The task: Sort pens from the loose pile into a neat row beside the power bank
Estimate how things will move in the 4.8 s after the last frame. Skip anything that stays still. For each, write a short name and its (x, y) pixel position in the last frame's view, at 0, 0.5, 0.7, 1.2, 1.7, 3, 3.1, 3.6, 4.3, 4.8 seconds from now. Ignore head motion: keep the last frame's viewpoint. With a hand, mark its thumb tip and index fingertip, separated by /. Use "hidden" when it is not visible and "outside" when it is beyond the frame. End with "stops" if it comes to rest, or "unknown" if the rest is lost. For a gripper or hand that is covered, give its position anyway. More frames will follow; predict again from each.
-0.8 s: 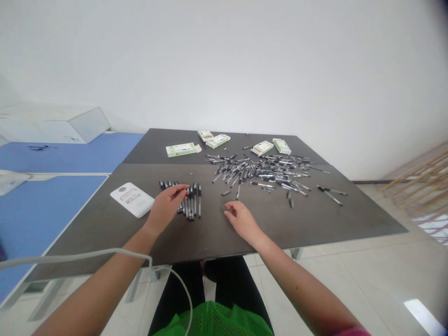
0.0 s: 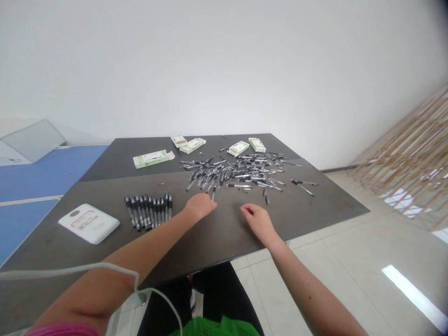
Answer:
clear pen with black grip: (214, 194) (249, 206) (259, 214) (260, 218) (260, 219) (218, 228) (219, 228) (223, 230) (225, 232) (245, 225)
thin ink refill: hidden hidden hidden hidden (233, 174) (196, 203) (196, 204) (200, 208) (210, 216) hidden
left hand: (213, 204)/(208, 208) (232, 206)/(231, 204) (229, 179)/(230, 178) (238, 180)/(236, 181) (237, 179)/(234, 179) (197, 203)/(200, 205) (199, 203)/(202, 206) (199, 203)/(202, 206) (214, 222)/(219, 220) (223, 185)/(222, 187)
right hand: (244, 209)/(240, 212) (248, 192)/(245, 200) (260, 202)/(255, 207) (260, 209)/(256, 209) (260, 208)/(255, 210) (217, 231)/(211, 232) (217, 230)/(212, 230) (220, 230)/(213, 230) (219, 230)/(211, 229) (240, 222)/(234, 219)

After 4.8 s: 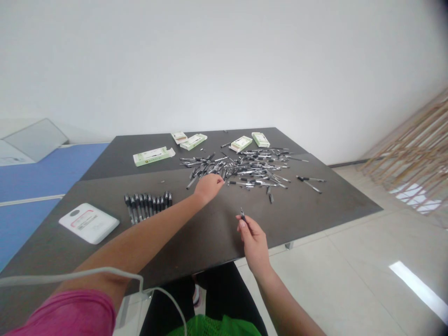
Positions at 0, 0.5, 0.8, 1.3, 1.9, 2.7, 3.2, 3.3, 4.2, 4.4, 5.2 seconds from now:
clear pen with black grip: (246, 225) (257, 223) (249, 225) (241, 230) (236, 237) (234, 246) (236, 223) (238, 219) (241, 224) (239, 227) (232, 228)
silver pen tip cone: hidden (232, 185) (234, 197) (230, 212) (230, 211) (228, 216) (228, 207) (228, 207) (228, 219) hidden hidden
clear and black pen cap: (202, 198) (202, 198) (202, 198) (202, 198) (202, 198) (202, 198) (203, 197) (207, 200) (218, 218) (221, 222) (223, 225)
left hand: (224, 183)/(223, 185) (233, 187)/(231, 189) (234, 198)/(236, 196) (230, 209)/(232, 209) (234, 216)/(236, 218) (229, 215)/(236, 221) (202, 199)/(201, 200) (206, 203)/(205, 203) (214, 220)/(214, 217) (215, 223)/(216, 220) (219, 225)/(218, 223)
right hand: (241, 223)/(236, 218) (251, 220)/(244, 217) (242, 223)/(234, 220) (233, 225)/(226, 224) (233, 222)/(228, 229) (230, 229)/(222, 234) (233, 217)/(226, 216) (234, 218)/(228, 215) (241, 226)/(234, 220) (238, 228)/(231, 221) (234, 231)/(227, 225)

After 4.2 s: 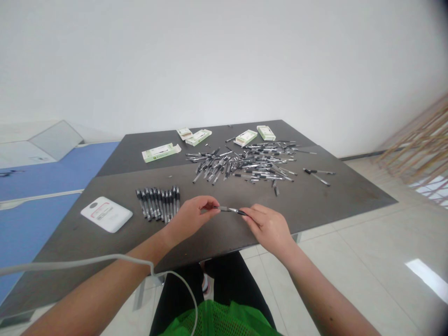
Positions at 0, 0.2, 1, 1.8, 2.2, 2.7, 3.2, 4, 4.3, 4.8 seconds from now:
clear pen with black grip: (245, 215) (243, 217) (236, 218) (193, 202) (171, 198) (162, 194) (165, 187) stops
clear and black pen cap: (223, 209) (226, 212) (228, 216) (191, 197) (170, 189) (161, 187) hidden hidden hidden hidden
clear pen with black grip: (198, 175) (198, 175) (198, 175) (198, 175) (198, 175) (198, 175) (197, 177) (227, 185) (244, 176) (244, 175)
left hand: (219, 211)/(219, 208) (220, 214)/(221, 211) (224, 216)/(224, 214) (167, 210)/(163, 196) (173, 213)/(166, 201) (164, 206)/(157, 195) (195, 181)/(192, 182) (214, 189)/(213, 192) (222, 160)/(222, 159) (229, 162)/(227, 163)
right hand: (246, 217)/(239, 212) (243, 219)/(236, 213) (239, 221)/(232, 217) (198, 209)/(195, 208) (174, 206)/(172, 205) (168, 206)/(168, 202) (230, 173)/(228, 175) (229, 173)/(227, 181) (251, 165)/(248, 170) (250, 165)/(247, 171)

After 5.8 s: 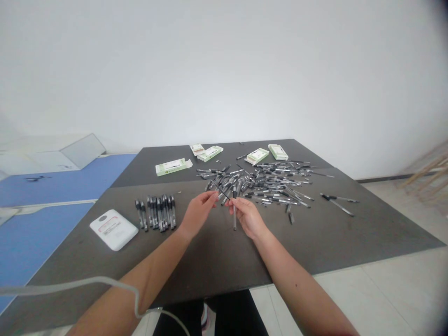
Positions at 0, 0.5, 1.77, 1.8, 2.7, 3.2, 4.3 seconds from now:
clear pen with black grip: (234, 211) (224, 217) (238, 206) (238, 206) (221, 217) (221, 217) (223, 225)
thin ink refill: (216, 194) (190, 195) hidden hidden hidden hidden hidden
silver pen tip cone: hidden hidden (206, 191) (206, 191) (201, 200) (209, 205) (210, 206)
left hand: (218, 194)/(220, 194) (190, 194)/(194, 195) (206, 191)/(207, 192) (206, 190)/(207, 192) (202, 201)/(204, 203) (209, 206)/(209, 206) (211, 208)/(215, 208)
right hand: (233, 200)/(228, 205) (220, 219)/(221, 227) (235, 200)/(231, 204) (235, 200)/(231, 204) (216, 218)/(218, 228) (216, 219)/(218, 228) (217, 213)/(210, 220)

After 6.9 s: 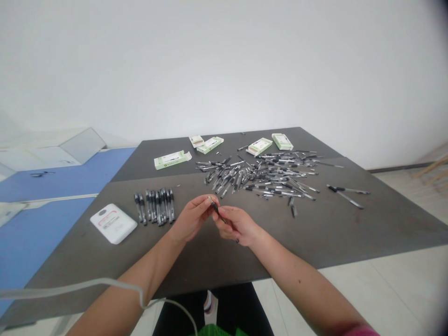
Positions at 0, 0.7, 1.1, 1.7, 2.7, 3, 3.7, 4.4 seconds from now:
clear pen with black grip: (223, 221) (249, 240) (255, 245) (255, 244) (272, 253) (281, 246) (280, 246) (260, 247)
silver pen tip cone: (211, 200) (249, 217) (260, 222) (258, 221) (240, 204) (240, 199) stops
left hand: (213, 201)/(219, 204) (240, 205)/(247, 209) (247, 211)/(251, 217) (246, 213)/(251, 213) (239, 204)/(236, 205) (235, 195)/(233, 196) (232, 182)/(231, 184) (245, 212)/(247, 212)
right hand: (217, 209)/(214, 220) (247, 223)/(243, 236) (252, 225)/(249, 240) (252, 226)/(249, 241) (269, 239)/(261, 248) (279, 233)/(272, 242) (278, 233)/(271, 240) (256, 242)/(251, 249)

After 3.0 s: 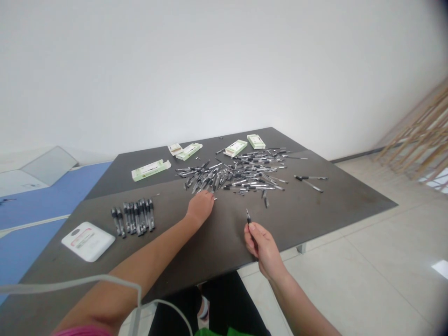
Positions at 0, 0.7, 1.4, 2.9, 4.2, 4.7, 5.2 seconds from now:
clear pen with black grip: (253, 235) (253, 235) (234, 239) (239, 253) (267, 238) (269, 238) (245, 237)
silver pen tip cone: hidden hidden (222, 210) (232, 224) (265, 213) (266, 213) (232, 226)
clear and black pen cap: hidden hidden hidden hidden hidden (245, 188) (215, 221)
left hand: (214, 197)/(213, 198) (211, 185)/(211, 187) (216, 209)/(219, 209) (234, 222)/(238, 228) (240, 185)/(241, 185) (245, 188)/(244, 190) (219, 227)/(222, 220)
right hand: (249, 224)/(245, 233) (249, 224)/(245, 232) (230, 236)/(227, 243) (236, 235)/(232, 248) (268, 224)/(262, 234) (269, 225)/(262, 233) (240, 238)/(243, 250)

